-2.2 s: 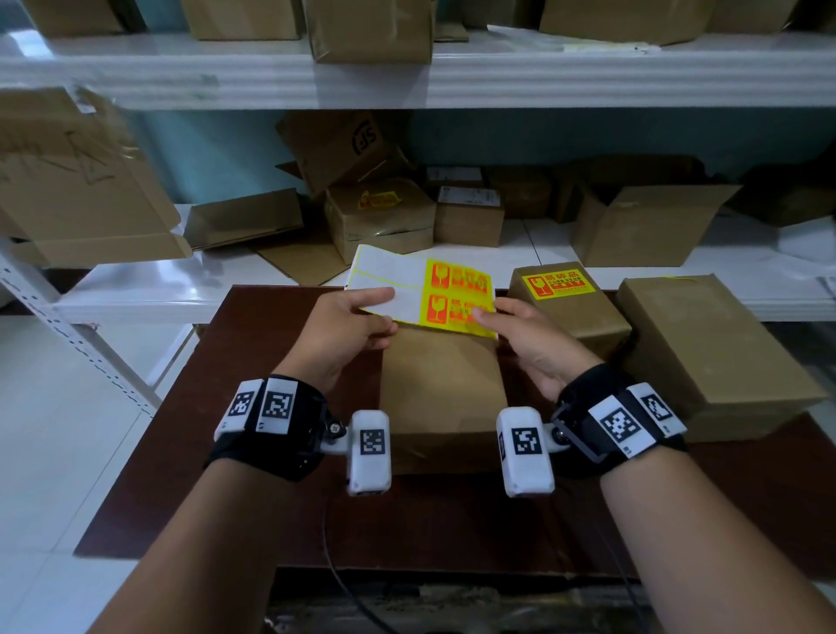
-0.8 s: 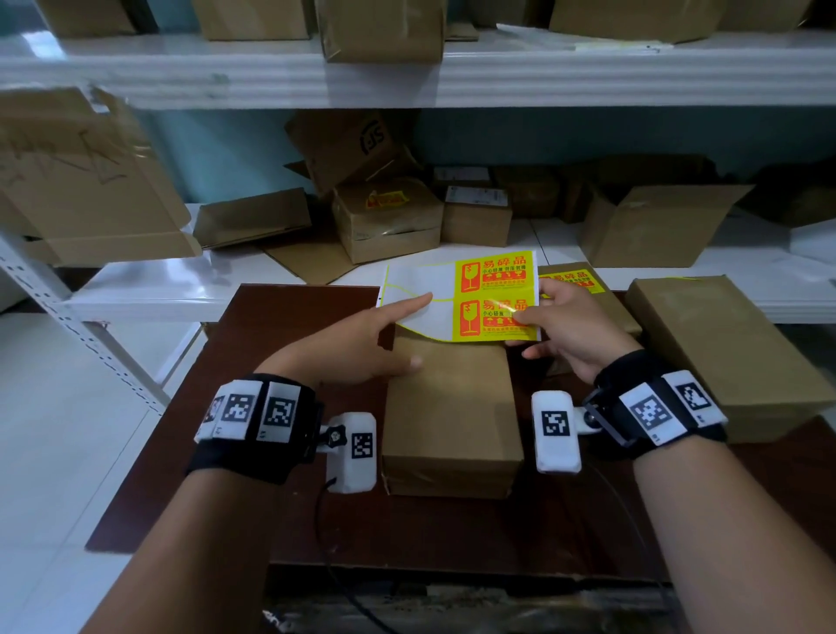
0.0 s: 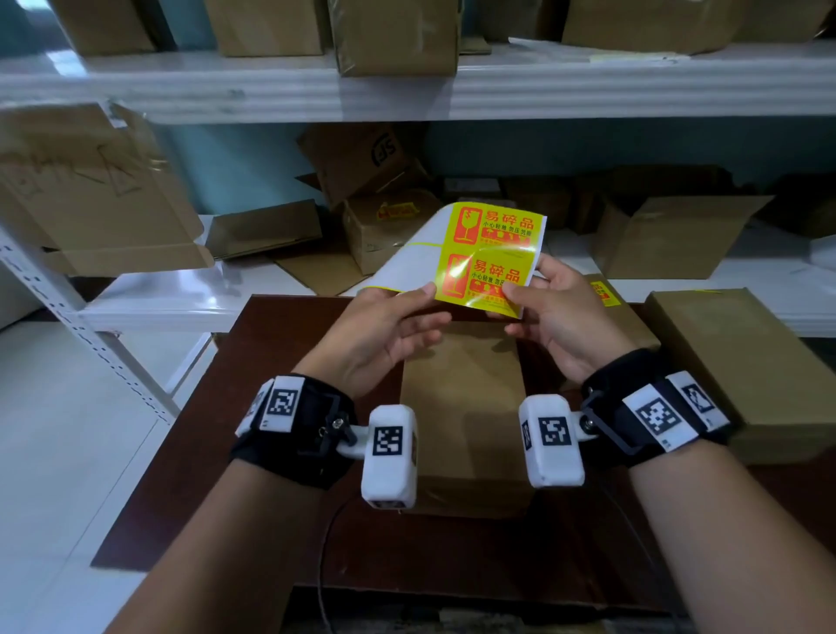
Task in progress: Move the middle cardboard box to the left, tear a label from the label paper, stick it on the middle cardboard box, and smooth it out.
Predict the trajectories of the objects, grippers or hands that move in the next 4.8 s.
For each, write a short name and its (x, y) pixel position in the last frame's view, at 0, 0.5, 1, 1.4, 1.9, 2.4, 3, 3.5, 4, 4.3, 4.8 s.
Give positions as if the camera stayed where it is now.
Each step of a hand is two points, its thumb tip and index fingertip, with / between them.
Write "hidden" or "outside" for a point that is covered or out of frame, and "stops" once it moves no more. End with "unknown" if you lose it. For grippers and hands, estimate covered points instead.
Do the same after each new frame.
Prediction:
white label backing sheet with yellow stickers: (444, 255) (436, 246) (404, 246) (410, 249) (411, 248) (411, 246) (409, 244) (415, 238) (431, 229) (421, 242) (413, 255)
yellow and red fragile sticker: (481, 281) (473, 271) (454, 287) hidden hidden hidden (464, 300) (465, 299) (470, 306) (464, 315) (466, 295)
left hand: (433, 287)/(439, 289) (425, 290)/(430, 292) (442, 295)/(447, 290) (456, 301)/(461, 299) (456, 301)/(462, 299) (454, 299)/(458, 297) (448, 299)/(454, 293) (440, 293)/(448, 288) (454, 296)/(457, 290) (466, 297)/(459, 283) (435, 286)/(435, 278)
right hand: (502, 282)/(501, 256) (506, 283)/(520, 250) (470, 291)/(465, 287) (466, 297)/(472, 300) (468, 299)/(473, 305) (469, 295)/(468, 306) (476, 292)/(470, 302) (481, 290)/(467, 295) (477, 291)/(474, 301) (469, 295)/(466, 311) (479, 293)/(473, 303)

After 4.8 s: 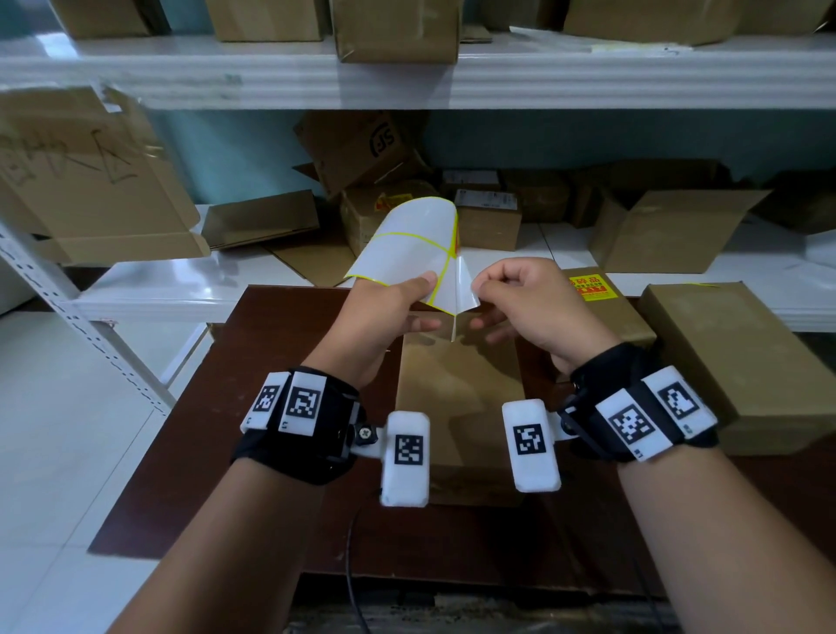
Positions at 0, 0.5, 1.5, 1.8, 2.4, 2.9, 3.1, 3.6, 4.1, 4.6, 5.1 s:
white label backing sheet with yellow stickers: (411, 244) (407, 243) (420, 241) (415, 240) (416, 237) (409, 240) (405, 239) (425, 243) (402, 249) (396, 246) (391, 251)
left hand: (433, 276)/(434, 268) (423, 269)/(420, 256) (437, 276)/(438, 260) (420, 261)/(426, 258) (436, 275)/(445, 268) (421, 266)/(428, 261) (414, 262)/(421, 257) (444, 275)/(447, 269) (425, 271)/(433, 272) (409, 265)/(414, 265) (400, 262)/(403, 264)
right hand: (477, 284)/(472, 294) (481, 283)/(469, 282) (466, 283)/(463, 291) (474, 280)/(468, 287) (469, 280)/(464, 287) (475, 277)/(468, 284) (478, 278)/(471, 283) (474, 283)/(469, 288) (488, 277)/(473, 281) (499, 275)/(478, 277) (505, 274)/(483, 275)

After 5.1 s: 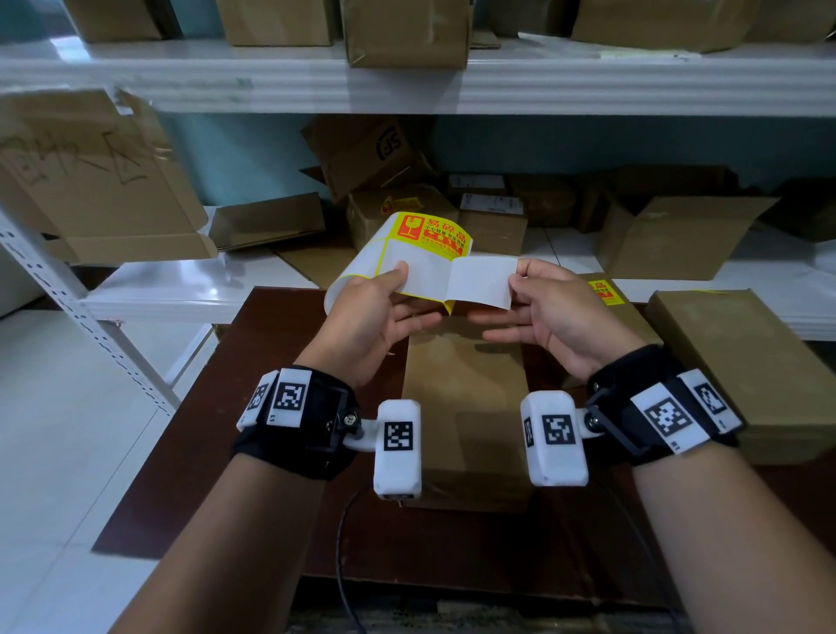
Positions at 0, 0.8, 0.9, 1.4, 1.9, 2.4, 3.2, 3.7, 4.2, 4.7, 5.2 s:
white label backing sheet with yellow stickers: (398, 255) (375, 264) (367, 271) (348, 329) (361, 341) (310, 331) stops
yellow and red fragile sticker: (482, 281) (485, 279) (489, 281) (477, 287) (470, 295) (471, 294) (458, 288) (469, 283) (468, 287) (468, 295) (465, 314)
left hand: (407, 266)/(410, 268) (370, 272)/(384, 271) (364, 278)/(376, 277) (365, 331)/(372, 345) (369, 332)/(362, 366) (447, 282)/(463, 285) (441, 278)/(437, 282) (432, 276)/(428, 280) (429, 278)/(426, 283) (429, 292)/(425, 288) (426, 300)/(420, 286)
right hand: (511, 279)/(489, 279) (521, 282)/(505, 288) (520, 282)/(501, 286) (507, 284)/(501, 293) (499, 289)/(489, 290) (483, 284)/(478, 283) (486, 286)/(475, 272) (496, 286)/(497, 289) (500, 287)/(501, 289) (501, 295)/(504, 293) (493, 315)/(501, 311)

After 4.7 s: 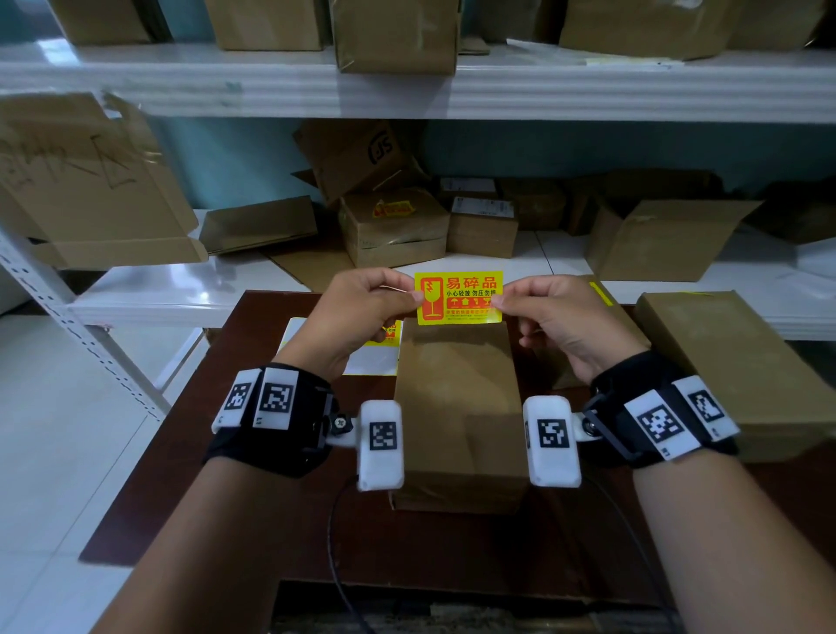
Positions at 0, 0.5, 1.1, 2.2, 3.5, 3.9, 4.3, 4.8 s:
yellow and red fragile sticker: (458, 298) (456, 317) (457, 322) (456, 350) (456, 356) stops
left hand: (420, 296)/(416, 292) (417, 303)/(411, 289) (419, 310)/(407, 303) (422, 342)/(406, 334) (425, 352)/(411, 343) (426, 354)/(410, 345) (420, 354)/(401, 348) (418, 353)/(397, 347)
right hand: (491, 298)/(494, 296) (484, 318)/(492, 313) (487, 323)/(495, 315) (483, 351)/(495, 338) stops

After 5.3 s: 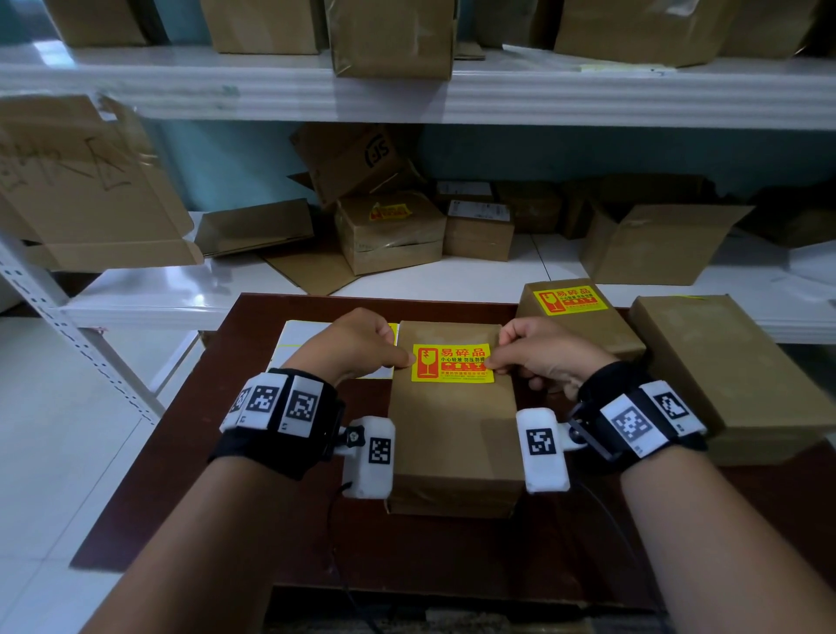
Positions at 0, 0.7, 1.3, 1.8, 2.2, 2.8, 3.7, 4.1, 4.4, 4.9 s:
yellow and red fragile sticker: (452, 363) (453, 363) (455, 330) (471, 296) (486, 296) (471, 296) (477, 296) (474, 298) (488, 301) (478, 301)
medium brown cardboard box: (453, 416) (453, 416) (456, 377) (468, 327) (479, 327) stops
left hand: (414, 357)/(391, 351) (397, 338)/(391, 351) (405, 322)/(412, 338) (427, 310)/(418, 284) (444, 326)/(426, 283) (430, 329)/(415, 288) (439, 330)/(420, 285) (434, 330)/(415, 284) (448, 334)/(424, 285) (436, 332)/(419, 285)
right hand: (484, 363)/(500, 351) (510, 344)/(512, 344) (496, 320)/(493, 317) (468, 300)/(505, 275) (452, 299)/(539, 268) (478, 304)/(499, 288) (494, 288)/(504, 281) (515, 274)/(514, 275) (463, 299)/(532, 266) (540, 278)/(526, 274)

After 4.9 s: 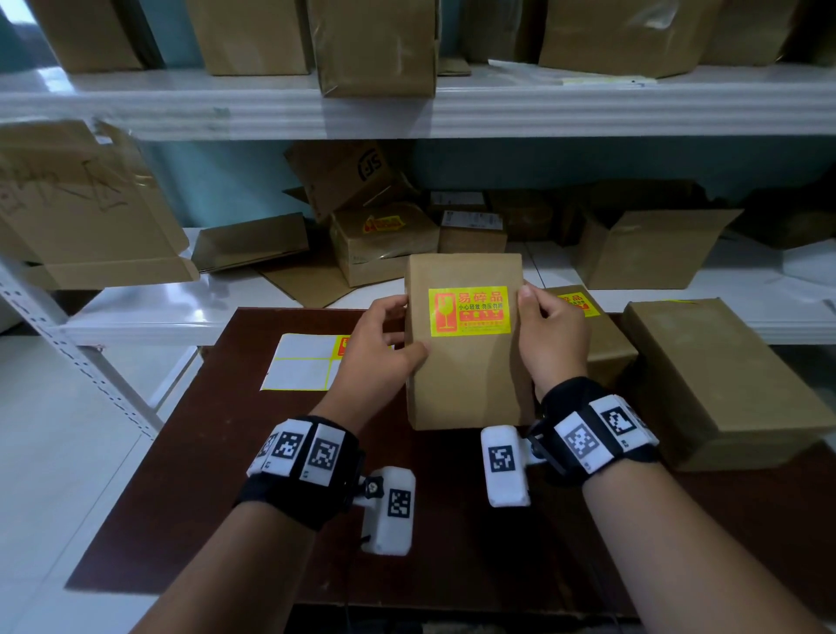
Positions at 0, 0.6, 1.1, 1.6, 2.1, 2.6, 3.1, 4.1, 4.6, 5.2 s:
yellow and red fragile sticker: (469, 311) (491, 311) (485, 311) (473, 314) (415, 307) (452, 304) (491, 309) (427, 317) (443, 315) (456, 313)
medium brown cardboard box: (469, 342) (480, 339) (478, 340) (472, 341) (423, 336) (453, 333) (484, 334) (429, 343) (444, 342) (455, 341)
left hand: (428, 343)/(410, 296) (447, 348)/(423, 293) (441, 343)/(417, 290) (431, 345)/(413, 295) (431, 284)/(383, 274) (393, 280)/(405, 274) (429, 294)/(425, 270) (402, 280)/(394, 289) (393, 290)/(404, 289) (425, 315)/(415, 279)
right hand: (529, 287)/(515, 283) (456, 295)/(536, 269) (493, 285)/(520, 280) (527, 278)/(529, 277) (468, 298)/(484, 271) (480, 290)/(494, 274) (519, 278)/(524, 275) (478, 291)/(495, 269) (496, 291)/(508, 269) (507, 291)/(516, 272)

